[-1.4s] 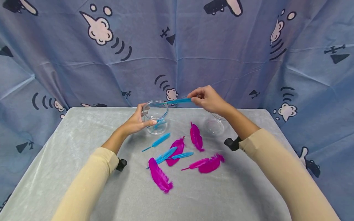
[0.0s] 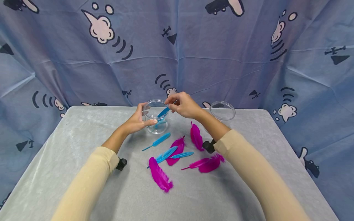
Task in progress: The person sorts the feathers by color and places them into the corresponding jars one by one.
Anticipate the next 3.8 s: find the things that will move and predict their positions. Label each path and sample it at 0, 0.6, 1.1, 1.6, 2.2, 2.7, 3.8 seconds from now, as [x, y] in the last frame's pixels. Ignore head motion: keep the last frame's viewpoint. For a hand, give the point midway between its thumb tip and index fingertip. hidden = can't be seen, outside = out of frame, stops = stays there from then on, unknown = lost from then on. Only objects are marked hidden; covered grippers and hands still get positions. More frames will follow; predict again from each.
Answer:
right hand: [173, 106] [179, 109] [187, 122] [193, 140] [195, 151] stops

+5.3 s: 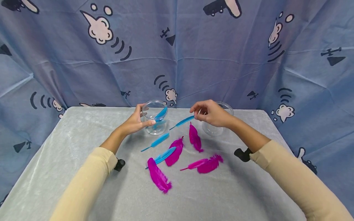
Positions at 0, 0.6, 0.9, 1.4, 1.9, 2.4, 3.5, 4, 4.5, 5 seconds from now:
slim blue feather: [184, 122] [178, 111] [174, 106] [166, 107] [162, 113] [160, 117] hidden hidden hidden hidden
right hand: [199, 116] [194, 105] [190, 101] [181, 102] [173, 105] [170, 108] [181, 138] [180, 145] stops

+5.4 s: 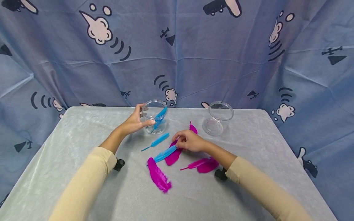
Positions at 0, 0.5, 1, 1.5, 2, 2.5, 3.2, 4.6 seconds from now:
broad blue feather: [165, 154] [169, 147] [174, 138] [178, 126] [177, 113] [174, 104] [168, 102] [160, 116]
right hand: [180, 144] [186, 136] [190, 128] [194, 116] [196, 103] [193, 94] [186, 92] [176, 110]

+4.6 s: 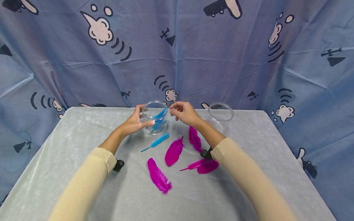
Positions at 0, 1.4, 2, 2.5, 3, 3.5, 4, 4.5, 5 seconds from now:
blue feather with long quill: [158, 142] [158, 142] [158, 142] [165, 136] [174, 126] [180, 114] [180, 101] [173, 94] [166, 102]
right hand: [176, 111] [173, 134] [173, 135] [180, 126] [187, 117] [194, 105] [195, 92] [187, 84] [179, 92]

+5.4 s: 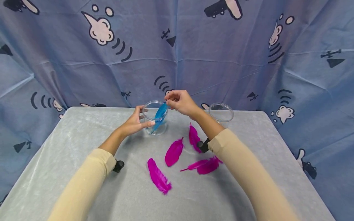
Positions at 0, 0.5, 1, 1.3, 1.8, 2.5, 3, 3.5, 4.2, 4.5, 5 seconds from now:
blue feather with long quill: [161, 111] [159, 120] hidden hidden hidden hidden hidden hidden hidden hidden hidden
large fluffy magenta feather: [158, 176] [158, 176] [158, 176] [158, 176] [158, 176] [158, 176] [158, 176] [159, 177] [170, 168] [182, 146] [198, 128]
left hand: [156, 114] [156, 114] [156, 114] [156, 114] [154, 115] [151, 128] [162, 151] [163, 161] [170, 150] [178, 134] [192, 118]
right hand: [172, 102] [169, 109] [190, 107] [212, 101] [231, 106] [229, 110] [225, 113] stops

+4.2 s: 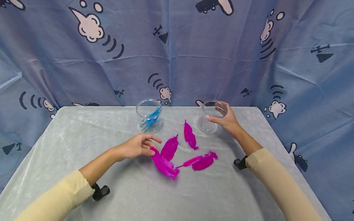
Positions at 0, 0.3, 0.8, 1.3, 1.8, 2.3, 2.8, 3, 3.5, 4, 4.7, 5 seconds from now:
large fluffy magenta feather: [164, 165] [176, 143] [192, 125] [201, 112] [202, 101] [209, 106] [213, 110] [213, 111] [210, 122] stops
left hand: [164, 148] [172, 132] [186, 115] [195, 103] [197, 94] [207, 99] [210, 104] [210, 105] [212, 107] [200, 114] [184, 135] [183, 137]

